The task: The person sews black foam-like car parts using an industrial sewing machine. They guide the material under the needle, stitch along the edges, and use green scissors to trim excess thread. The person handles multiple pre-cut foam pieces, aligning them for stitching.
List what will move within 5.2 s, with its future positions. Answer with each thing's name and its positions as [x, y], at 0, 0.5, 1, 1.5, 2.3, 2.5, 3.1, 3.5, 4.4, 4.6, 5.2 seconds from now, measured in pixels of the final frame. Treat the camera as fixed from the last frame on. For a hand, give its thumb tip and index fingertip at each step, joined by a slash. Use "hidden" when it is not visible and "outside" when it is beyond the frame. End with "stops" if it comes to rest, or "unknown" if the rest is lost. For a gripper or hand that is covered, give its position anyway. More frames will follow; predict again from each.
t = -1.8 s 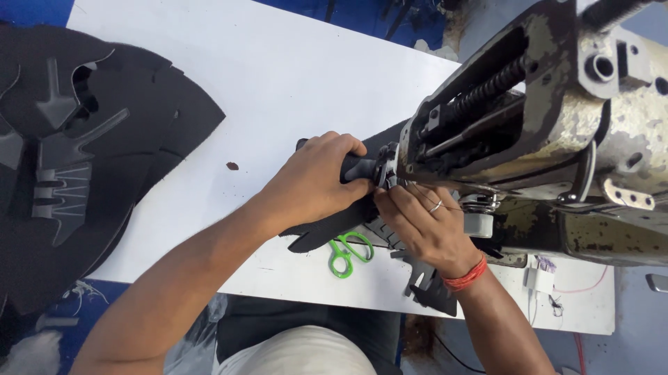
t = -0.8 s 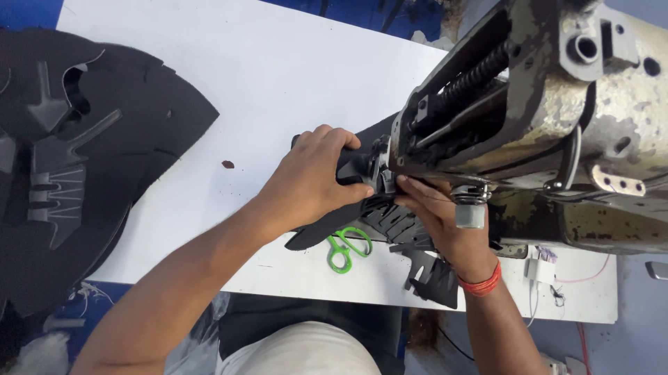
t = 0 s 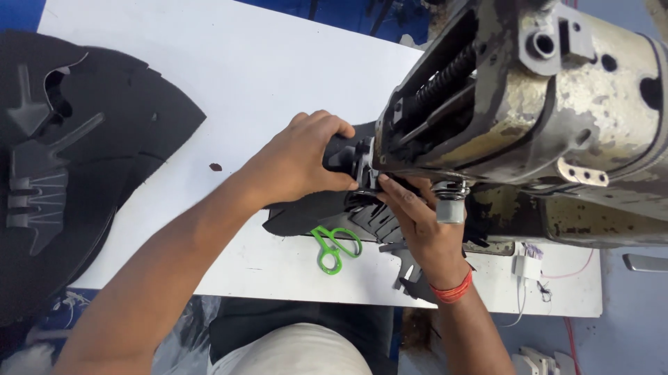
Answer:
black foam piece with grey overlays: [350, 172] [350, 172] [345, 173] [367, 168] [369, 164] [367, 160] [369, 153] [368, 156] [376, 152] [359, 148] [349, 150]
left hand: [351, 190]/[346, 139] [350, 191]/[349, 134] [350, 177]/[347, 121] [347, 173]/[349, 172] [350, 192]/[328, 192] [349, 196]/[329, 190] [355, 191]/[336, 197] [353, 191]/[331, 193] [341, 173]/[339, 162] [350, 197]/[349, 175] [367, 202]/[358, 197]
right hand: [382, 198]/[381, 175] [385, 194]/[385, 173] [332, 261]/[324, 258] [390, 227]/[400, 205] [393, 208]/[375, 182] [392, 207]/[370, 178] [411, 202]/[372, 171] [402, 201]/[373, 174] [413, 245]/[429, 208] [425, 217]/[452, 189] [431, 191]/[436, 191]

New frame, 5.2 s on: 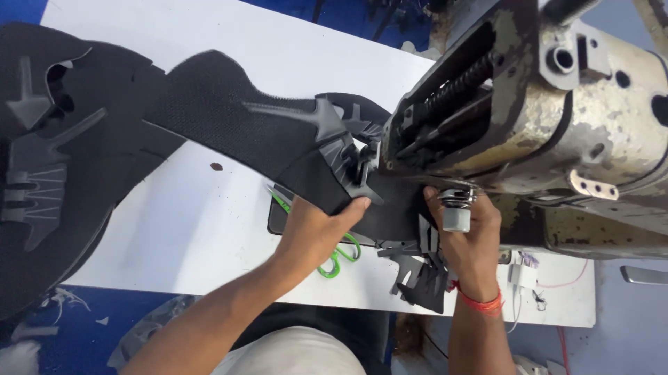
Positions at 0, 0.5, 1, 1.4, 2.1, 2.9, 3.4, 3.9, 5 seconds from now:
black foam piece with grey overlays: [350, 151] [377, 144] [378, 140] [371, 143] [375, 142] [370, 106] [298, 157] [277, 215] [287, 269]
left hand: [366, 203]/[357, 198] [350, 190]/[343, 162] [351, 192]/[343, 138] [370, 188]/[353, 150] [360, 196]/[366, 150] [344, 159]/[356, 104] [309, 228]/[304, 203] [300, 222]/[288, 212] [255, 235]/[253, 238]
right hand: [431, 194]/[436, 194] [393, 239]/[396, 218] [409, 230]/[427, 201] [408, 229]/[413, 241] [402, 232]/[408, 219] [421, 169]/[418, 176] [400, 214]/[382, 215] [320, 237]/[324, 210] [327, 272]/[344, 222]

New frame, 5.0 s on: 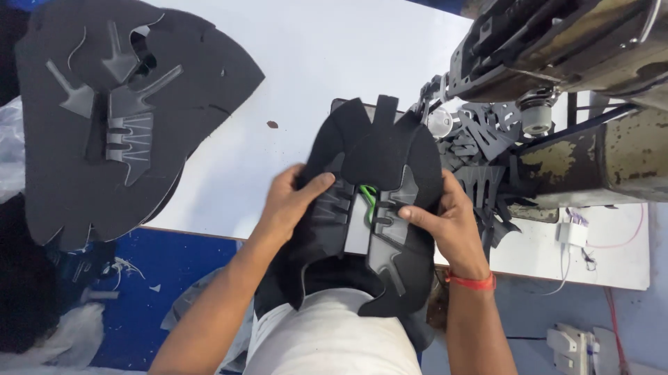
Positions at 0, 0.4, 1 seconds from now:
left hand: [330, 178]/[322, 186] [330, 180]/[296, 199] [330, 182]/[301, 200]
right hand: [400, 214]/[414, 168] [397, 236]/[428, 175] [396, 248]/[428, 187]

